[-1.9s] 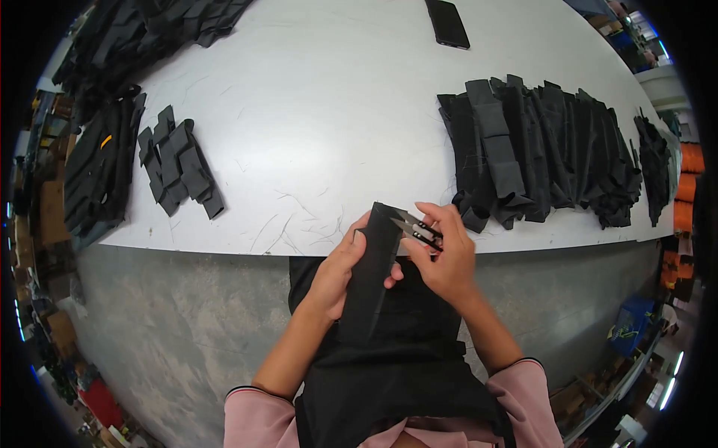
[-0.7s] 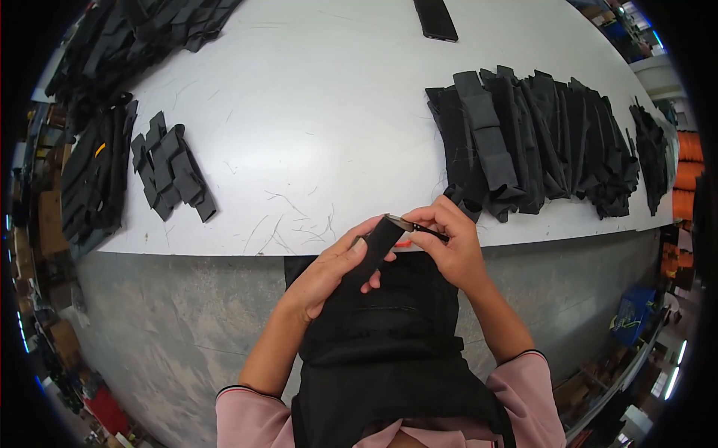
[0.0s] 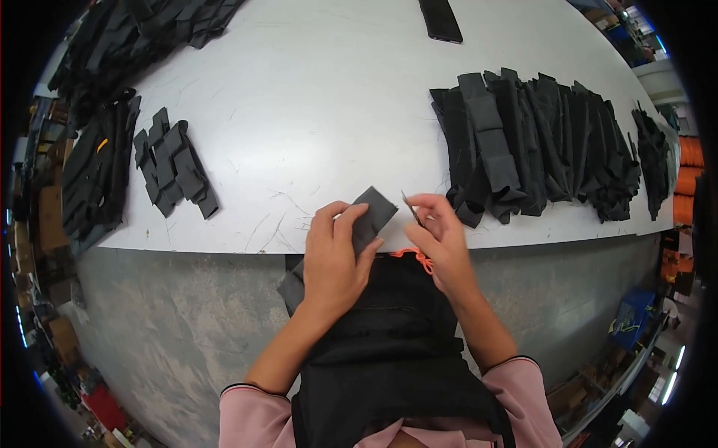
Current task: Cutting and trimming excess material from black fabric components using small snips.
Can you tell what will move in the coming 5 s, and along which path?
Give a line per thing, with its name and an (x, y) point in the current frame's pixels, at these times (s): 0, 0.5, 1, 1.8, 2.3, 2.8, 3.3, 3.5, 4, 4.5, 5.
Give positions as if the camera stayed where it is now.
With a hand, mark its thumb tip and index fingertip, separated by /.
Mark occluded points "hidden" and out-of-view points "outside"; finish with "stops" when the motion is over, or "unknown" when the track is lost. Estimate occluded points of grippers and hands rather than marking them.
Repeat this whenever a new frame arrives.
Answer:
dark gray fabric strip with loops: (339, 246) (352, 252) (355, 255) (357, 261) (358, 256) (360, 251) (359, 244) (361, 251) (359, 268) (360, 248) (356, 232)
thread snips with orange cord: (415, 215) (399, 204) (388, 235) (393, 241) (384, 238) (393, 234) (392, 258) (382, 231) (380, 263) (386, 250) (385, 248)
left hand: (376, 243)/(361, 204) (360, 236)/(367, 233) (365, 236)/(369, 234) (371, 248)/(371, 242) (370, 245)/(368, 238) (372, 241)/(366, 229) (365, 243)/(364, 242) (369, 251)/(368, 248) (370, 271)/(372, 266) (370, 260)/(376, 254) (354, 231)/(365, 226)
right hand: (408, 220)/(408, 210) (390, 208)/(397, 195) (393, 240)/(393, 225) (392, 248)/(396, 234) (381, 246)/(382, 227) (380, 232)/(384, 222) (384, 254)/(381, 244) (370, 244)/(366, 231) (388, 270)/(384, 253) (388, 257)/(385, 243) (388, 256)/(390, 241)

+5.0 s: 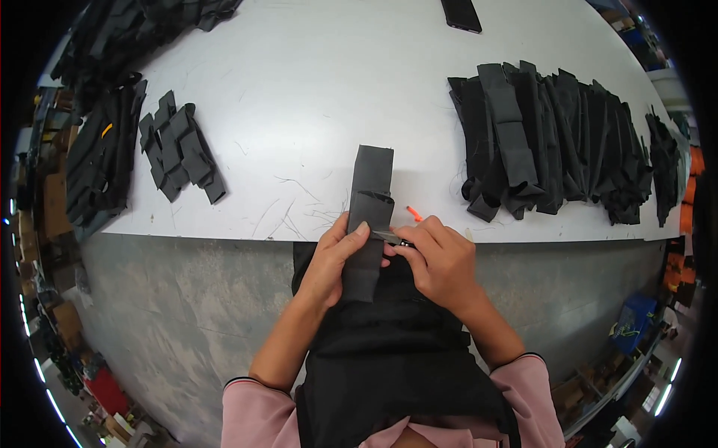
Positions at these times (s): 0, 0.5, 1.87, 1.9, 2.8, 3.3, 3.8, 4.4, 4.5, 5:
dark gray fabric strip with loops: (368, 222) (367, 225) (374, 230) (374, 230) (375, 233) (376, 238) (332, 194) (329, 202) (331, 202) (329, 191)
thread snips with orange cord: (398, 240) (422, 220) (418, 221) (418, 221) (398, 224) (393, 224) (391, 272) (393, 271) (395, 269) (388, 271)
left hand: (366, 221)/(378, 215) (372, 227)/(376, 217) (379, 235)/(379, 224) (379, 235)/(380, 224) (381, 241)/(376, 220) (382, 243)/(380, 226) (324, 174)/(338, 173) (309, 177)/(333, 178) (312, 177)/(338, 178) (319, 171)/(329, 168)
right hand: (400, 247)/(403, 232) (418, 225)/(424, 208) (419, 223)/(423, 212) (419, 221)/(422, 211) (407, 227)/(396, 209) (403, 227)/(390, 211) (391, 277)/(389, 261) (389, 277)/(388, 259) (389, 275)/(389, 257) (389, 276)/(386, 263)

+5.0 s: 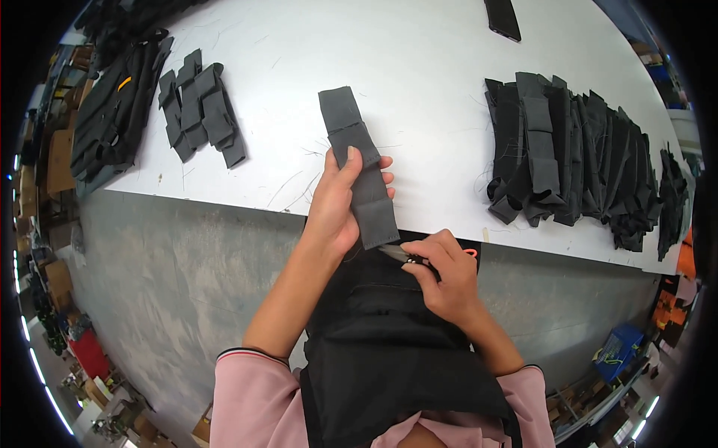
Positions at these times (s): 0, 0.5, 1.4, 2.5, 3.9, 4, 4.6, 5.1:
dark gray fabric strip with loops: (360, 168) (362, 172) (370, 180) (374, 177) (380, 183) (383, 188) (404, 228) (379, 232)
thread snips with orange cord: (409, 258) (398, 256) (407, 284) (423, 246) (416, 237) (422, 233) (462, 171) (444, 221)
left hand: (353, 146)/(362, 145) (358, 148)/(364, 148) (369, 153)/(380, 162) (374, 159)/(381, 163) (373, 165)/(390, 175) (370, 164)/(388, 171) (407, 236)/(399, 222) (389, 213)/(387, 203)
right hand: (409, 263)/(410, 249) (401, 265)/(399, 247) (393, 297)/(396, 263) (420, 252)/(426, 233) (407, 243)/(413, 223) (411, 244)/(416, 215) (441, 166)/(436, 178) (427, 220)/(434, 208)

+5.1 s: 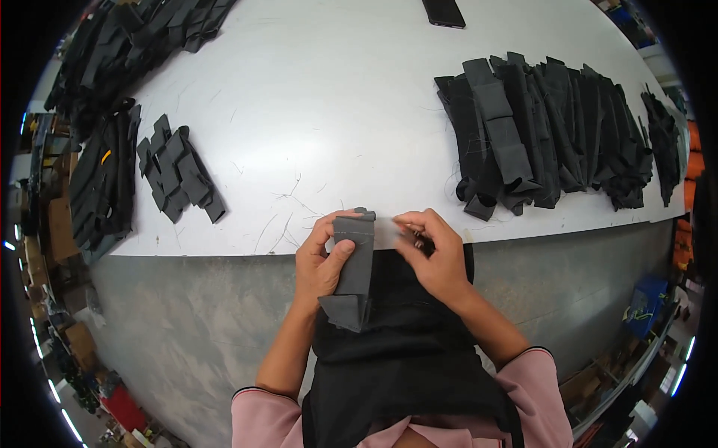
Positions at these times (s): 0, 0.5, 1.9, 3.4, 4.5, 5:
dark gray fabric strip with loops: (352, 260) (358, 260) (362, 242) (368, 244) (343, 235) (346, 238)
thread snips with orange cord: (412, 236) (406, 243) (410, 208) (425, 218) (401, 246) (403, 247)
left hand: (357, 240)/(355, 230) (363, 248)/(364, 236) (354, 236)/(349, 251) (365, 239)/(375, 231) (351, 241)/(353, 237) (352, 241)/(356, 235)
right hand: (394, 239)/(400, 225) (398, 252)/(402, 235) (387, 221)/(387, 204) (399, 224)/(400, 217) (398, 254)/(401, 233) (396, 252)/(404, 237)

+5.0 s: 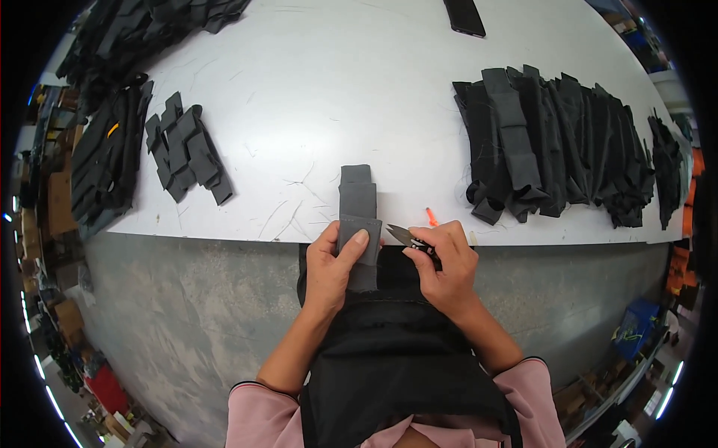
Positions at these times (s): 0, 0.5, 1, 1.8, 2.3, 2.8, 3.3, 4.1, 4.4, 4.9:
dark gray fabric strip with loops: (359, 228) (362, 229) (355, 220) (330, 194) (326, 205) (374, 226) (377, 230) (373, 237) (372, 239) (368, 234)
thread snips with orange cord: (415, 242) (413, 242) (396, 242) (412, 248) (423, 253) (421, 248) (396, 239) (423, 252) (416, 253) (416, 253)
left hand: (364, 232)/(369, 227) (366, 234)/(371, 231) (381, 241)/(372, 241) (364, 236)/(369, 219) (361, 235)/(369, 228) (375, 224)/(382, 227) (358, 219)/(378, 235) (368, 211)/(375, 221) (364, 213)/(355, 240) (363, 212)/(366, 228)
right hand: (408, 247)/(418, 232) (408, 245)/(416, 233) (393, 248)/(397, 232) (410, 258)/(418, 242) (421, 260)/(428, 243) (406, 257)/(409, 222) (378, 231)/(387, 223) (418, 260)/(420, 240) (412, 260)/(417, 243) (408, 260)/(414, 243)

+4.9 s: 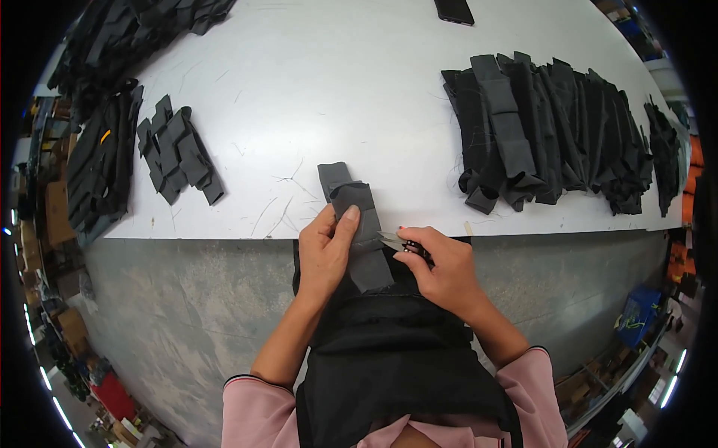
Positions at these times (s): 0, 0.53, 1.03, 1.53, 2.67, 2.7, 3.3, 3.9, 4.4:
dark gray fabric strip with loops: (359, 227) (357, 225) (359, 221) (348, 205) (356, 221) (356, 221) (363, 227) stops
thread snips with orange cord: (408, 245) (403, 246) (409, 253) (400, 218) (395, 245) (392, 243) (387, 249) stops
left hand: (353, 205)/(357, 222) (354, 208)/(351, 233) (359, 212)/(357, 238) (357, 208)/(355, 237) (351, 202)/(363, 208) (352, 202)/(364, 208) (360, 209)/(370, 220) (361, 210)/(372, 216) (366, 211)/(377, 216)
right hand: (400, 253)/(406, 235) (404, 255)/(407, 238) (399, 249)/(401, 227) (382, 229)/(394, 231) (399, 255)/(400, 229) (400, 256)/(399, 230) (397, 258)/(390, 241) (403, 261)/(398, 244) (398, 258)/(394, 247)

